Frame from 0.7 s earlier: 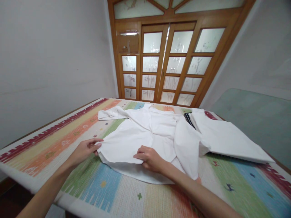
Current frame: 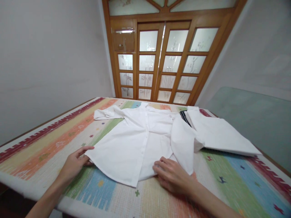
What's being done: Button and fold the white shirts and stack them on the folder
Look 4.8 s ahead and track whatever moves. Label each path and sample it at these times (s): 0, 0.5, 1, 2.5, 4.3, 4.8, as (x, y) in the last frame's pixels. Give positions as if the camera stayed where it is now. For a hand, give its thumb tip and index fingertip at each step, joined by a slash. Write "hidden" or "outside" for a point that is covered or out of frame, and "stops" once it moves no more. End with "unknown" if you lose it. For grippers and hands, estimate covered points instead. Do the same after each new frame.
left hand: (93, 154)/(93, 148) (84, 150)/(85, 148) (90, 162)/(96, 157) (127, 115)/(127, 110) (148, 120)/(149, 112) (150, 117)/(150, 108)
right hand: (159, 176)/(154, 171) (195, 173)/(178, 169) (203, 158)/(206, 160) (217, 158)/(210, 156) (194, 200)/(180, 188) (197, 194)/(189, 192)

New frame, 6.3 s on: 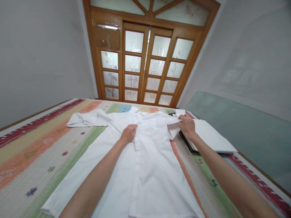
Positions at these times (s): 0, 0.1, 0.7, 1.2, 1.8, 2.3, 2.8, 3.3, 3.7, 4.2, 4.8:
left hand: (135, 129)/(138, 126) (136, 131)/(139, 126) (134, 126)/(134, 122) (127, 127)/(129, 124) (123, 131)/(123, 126) (118, 122)/(116, 119) (110, 117)/(109, 118) (113, 114)/(112, 115) (112, 113)/(113, 114) (125, 122)/(125, 121) (118, 129)/(114, 126)
right hand: (181, 122)/(178, 120) (183, 119)/(180, 117) (140, 128)/(142, 125) (139, 126)/(142, 121) (143, 129)/(144, 124) (148, 133)/(148, 128) (148, 133)/(148, 128) (148, 133)/(148, 128) (148, 133)/(148, 128) (148, 133)/(148, 128) (152, 135)/(155, 129)

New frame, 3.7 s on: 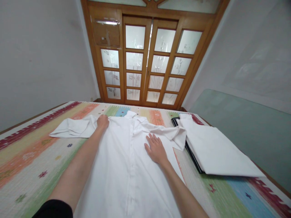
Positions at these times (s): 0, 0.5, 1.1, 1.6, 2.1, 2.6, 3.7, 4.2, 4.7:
white short-sleeved button-up shirt: (131, 157) (131, 163) (131, 169) (131, 170) (130, 176) (129, 177) (136, 165) (136, 169) (136, 162)
left hand: (106, 119)/(108, 119) (119, 131)/(120, 129) (111, 139)/(107, 135) (118, 144)/(116, 136) (126, 148)/(128, 141) (127, 144)/(128, 141) (128, 136)/(121, 127) (132, 134)/(131, 129) (133, 134)/(133, 129)
right hand: (146, 144)/(146, 137) (146, 145)/(147, 137) (150, 147)/(154, 139) (154, 161)/(156, 150) outside outside unknown

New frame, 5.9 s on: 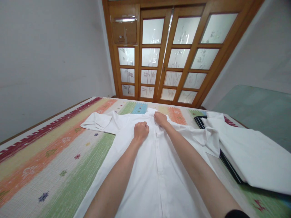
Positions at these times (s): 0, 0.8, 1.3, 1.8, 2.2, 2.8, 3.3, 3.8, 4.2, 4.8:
white short-sleeved button-up shirt: (157, 157) (156, 157) (155, 157) (156, 157) (156, 160) (157, 166) (156, 162) stops
left hand: (146, 126)/(147, 126) (154, 129)/(154, 126) (156, 133)/(154, 126) (156, 133)/(154, 127) (157, 136)/(155, 128) (159, 139)/(157, 132) (152, 124)/(148, 116) (151, 125)/(150, 116) (151, 121)/(149, 116) (150, 118)/(146, 114)
right hand: (156, 116)/(155, 116) (158, 117)/(156, 117) (157, 118)/(154, 115) (156, 119)/(156, 117) (158, 121)/(158, 119) (159, 125)/(159, 123) (158, 125)/(155, 122) (154, 123)/(156, 115) (154, 123)/(152, 122) (154, 124)/(148, 123)

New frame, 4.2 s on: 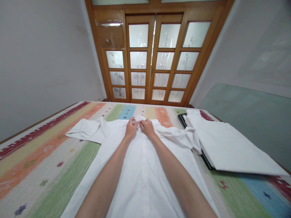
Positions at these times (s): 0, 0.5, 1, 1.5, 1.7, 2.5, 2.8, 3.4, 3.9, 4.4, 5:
left hand: (137, 122)/(135, 118) (135, 119)/(132, 116) (135, 124)/(136, 119) (133, 119)/(134, 123) (132, 119)/(132, 120) (135, 121)/(132, 119) (134, 122)/(131, 117) (134, 122)/(132, 117) stops
right hand: (140, 124)/(139, 123) (140, 125)/(135, 124) (138, 130)/(135, 132) (144, 122)/(141, 120) (145, 121)/(142, 119) (153, 120)/(152, 119) (155, 119)/(156, 118) (160, 119)/(160, 118) (164, 122)/(163, 119) (156, 118)/(158, 117) (157, 120)/(158, 120)

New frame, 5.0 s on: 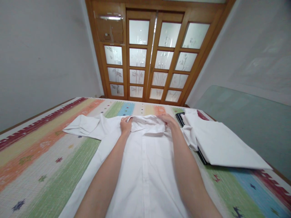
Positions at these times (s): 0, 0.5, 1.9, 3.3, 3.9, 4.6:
left hand: (132, 118)/(132, 117) (132, 118)/(132, 117) (130, 119)/(132, 117) (141, 123)/(142, 120) (140, 120)/(140, 122) (138, 119)/(136, 119)
right hand: (157, 118)/(158, 118) (158, 114)/(159, 112) (161, 116)/(158, 116) (158, 120)/(155, 121) (149, 120)/(147, 120) (151, 120)/(150, 118)

